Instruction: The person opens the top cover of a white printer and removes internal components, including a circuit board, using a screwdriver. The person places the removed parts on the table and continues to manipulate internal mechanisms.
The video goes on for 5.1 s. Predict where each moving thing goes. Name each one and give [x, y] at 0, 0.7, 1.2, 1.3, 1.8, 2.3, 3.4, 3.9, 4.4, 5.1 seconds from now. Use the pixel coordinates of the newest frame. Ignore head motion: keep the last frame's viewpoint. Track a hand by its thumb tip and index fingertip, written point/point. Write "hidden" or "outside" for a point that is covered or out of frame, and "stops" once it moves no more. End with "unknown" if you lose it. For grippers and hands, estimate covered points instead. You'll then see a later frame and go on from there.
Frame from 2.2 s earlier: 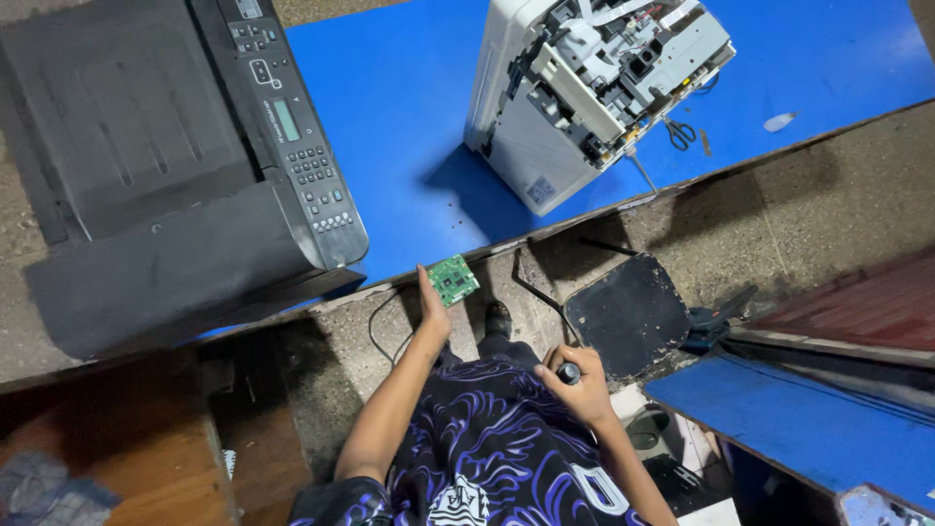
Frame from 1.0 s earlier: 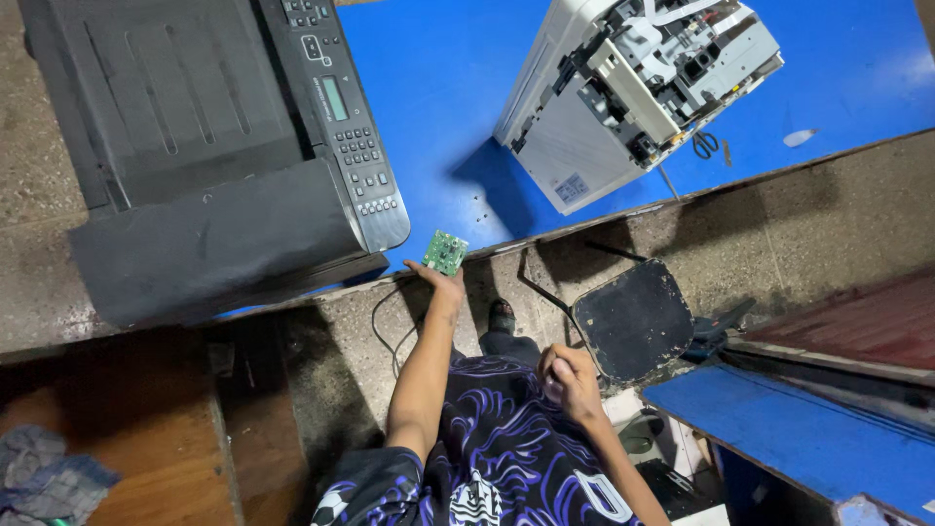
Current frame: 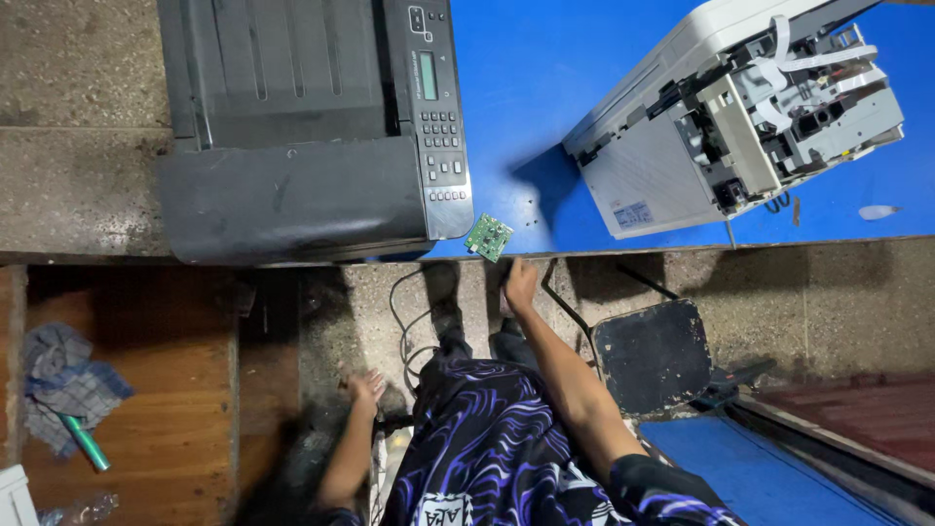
small dark bottle: hidden hidden hidden [583, 355] outside outside outside outside outside hidden
left hand: [327, 345]/[347, 370] [342, 327]/[400, 332] [363, 319]/[386, 336] [396, 312]/[393, 324] outside outside outside outside outside outside
right hand: [512, 227]/[504, 257] [489, 214]/[490, 247] [545, 283]/[541, 307] [558, 327]/[568, 342] outside outside outside outside outside outside

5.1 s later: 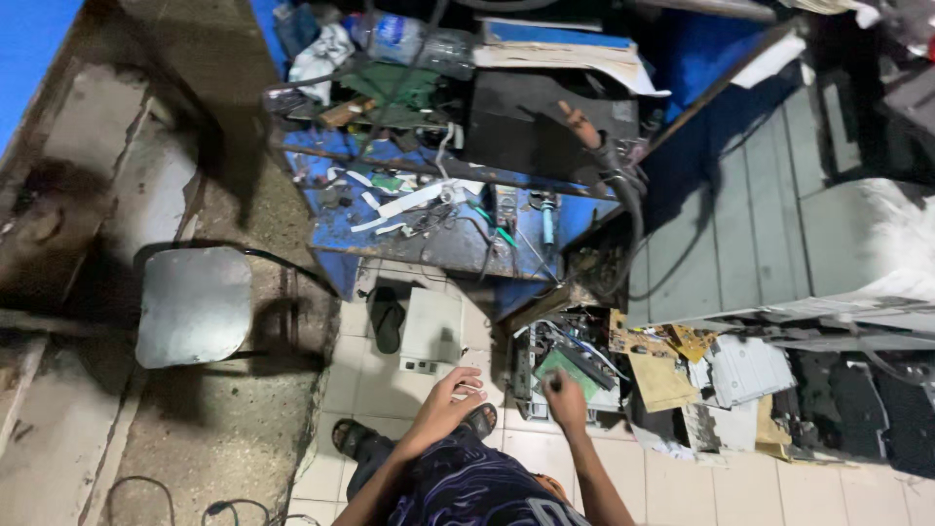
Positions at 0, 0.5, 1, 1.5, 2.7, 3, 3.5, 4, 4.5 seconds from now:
left hand: [483, 395]/[480, 372] [270, 388]/[263, 372] [33, 434]/[24, 431] outside outside outside outside outside outside
right hand: [537, 373]/[544, 362] [357, 427]/[361, 426] outside [96, 438]/outside outside outside outside outside outside

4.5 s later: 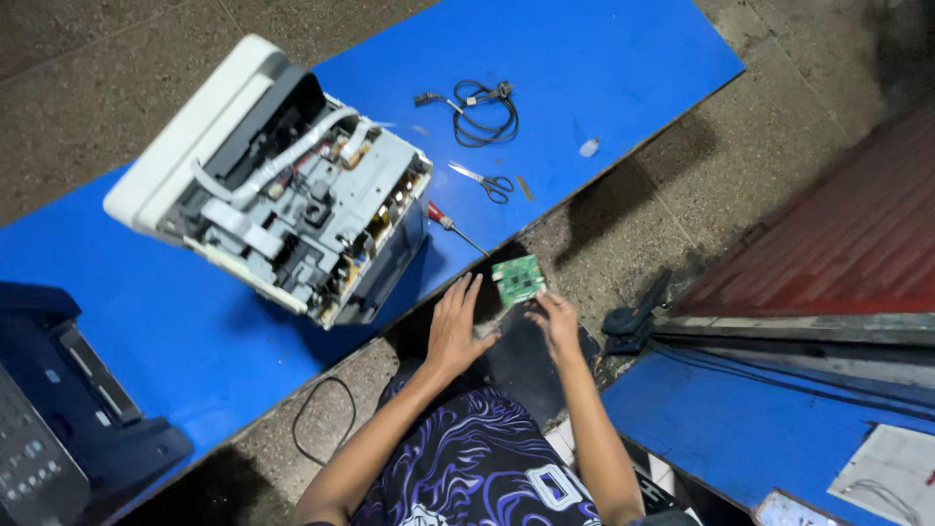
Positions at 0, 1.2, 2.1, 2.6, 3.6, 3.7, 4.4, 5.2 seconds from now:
small green circuit board: [519, 279] [555, 194] stops
white ribbon cable with blue tip: [241, 226] [241, 226] [241, 226] [228, 228] [252, 240] [261, 247] [262, 253] [250, 251]
left hand: [495, 340]/[475, 277] [395, 415]/[413, 434] [349, 405]/[345, 395] [235, 270]/[222, 247] [269, 278]/[272, 250] [270, 281]/[271, 253] [270, 282]/[270, 255] [265, 271]/[256, 248]
right hand: [535, 279]/[528, 278] [497, 358]/[494, 359] [488, 214]/[495, 189] [506, 203]/[506, 176] [520, 201]/[531, 189] [524, 195]/[530, 191] [507, 195]/[498, 176] [492, 264]/[485, 232]

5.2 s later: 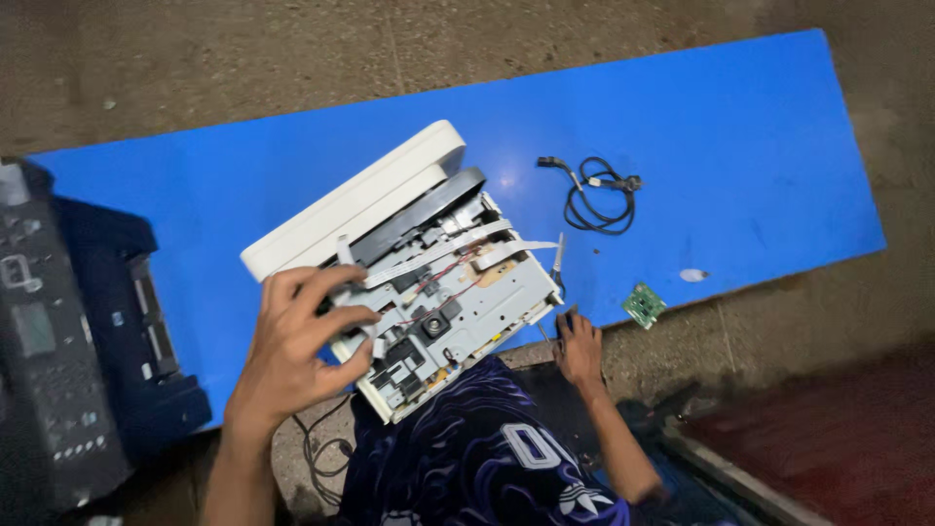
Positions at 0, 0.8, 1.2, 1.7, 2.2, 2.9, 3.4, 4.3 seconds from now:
small piece of dark brown sandpaper: hidden [563, 331] [570, 314] [612, 240] [474, 218] hidden hidden hidden
white ribbon cable with blue tip: [365, 327] [387, 305] [375, 281] [364, 278] [357, 253] [362, 291] [368, 294] [362, 277]
left hand: [369, 346]/[370, 321] [386, 314]/[381, 294] [368, 293]/[373, 275] [360, 285]/[363, 267] [333, 247]/[338, 244] [353, 298]/[349, 281] [353, 296]/[333, 250] [348, 283]/[317, 236]
right hand: [553, 342]/[559, 308] [567, 322]/[570, 315] [566, 302]/[574, 295] [608, 249]/[626, 232] [488, 225]/[484, 204] [417, 315]/[393, 297] [416, 316]/[399, 303] [407, 304]/[375, 292]

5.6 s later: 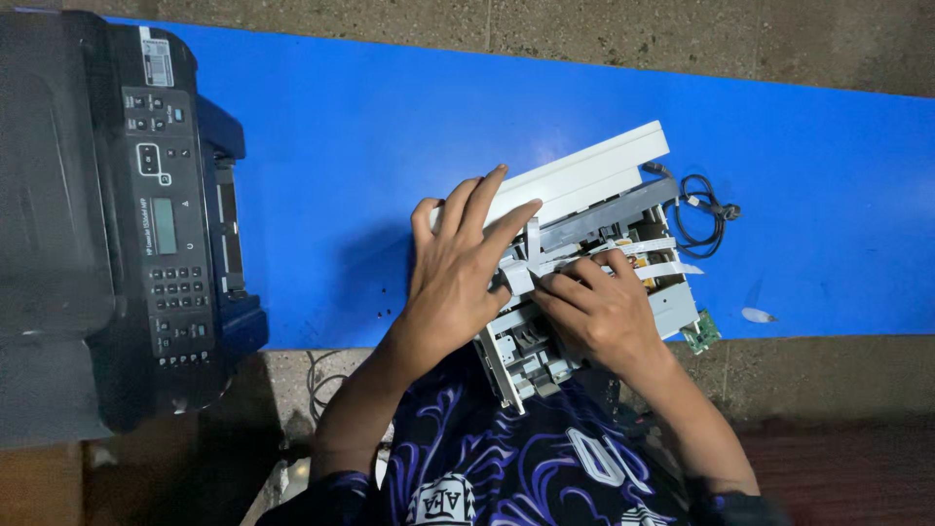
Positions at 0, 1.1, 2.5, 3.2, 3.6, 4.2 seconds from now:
left hand: [505, 290]/[534, 203] [497, 282]/[531, 203] [489, 272]/[532, 204] stops

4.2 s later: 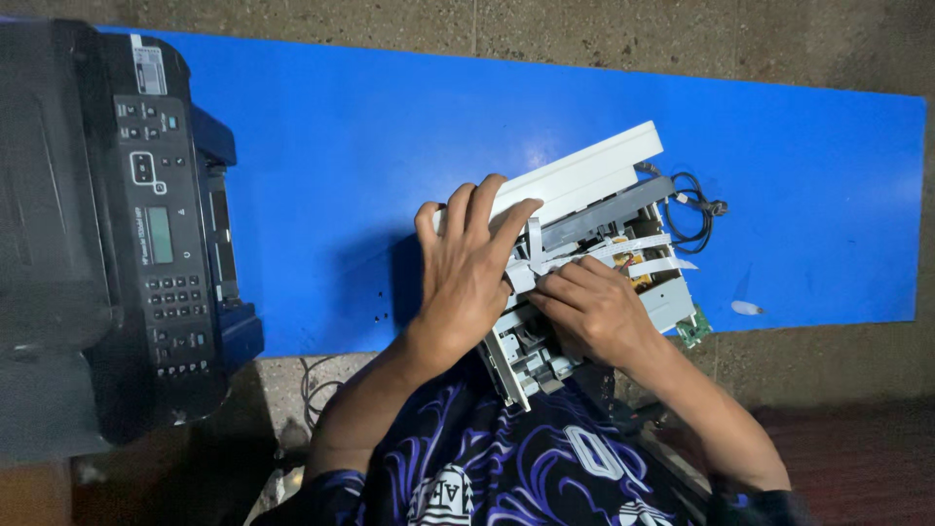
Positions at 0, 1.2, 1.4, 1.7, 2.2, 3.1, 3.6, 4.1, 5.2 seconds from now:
small piece of dark brown sandpaper: hidden [628, 338] [679, 350] hidden hidden hidden hidden hidden hidden
white ribbon cable with blue tip: [520, 276] [513, 281] [517, 270] [515, 281] [512, 284] [535, 286] [541, 279] [544, 287] [548, 287]
left hand: [489, 269]/[532, 200] [527, 289]/[516, 267] [524, 281]/[511, 261] [521, 287]/[512, 260] [513, 298]/[512, 277] [536, 315]/[529, 297] [540, 303]/[537, 287] [541, 306]/[540, 290] [540, 296]/[540, 280]
right hand: [552, 319]/[534, 294] [641, 342]/[651, 336] [694, 336]/[700, 330] [605, 298]/[615, 284] [593, 301]/[600, 288] [559, 295]/[568, 276] [555, 283]/[563, 269] [552, 299]/[561, 277] [555, 302]/[568, 293]

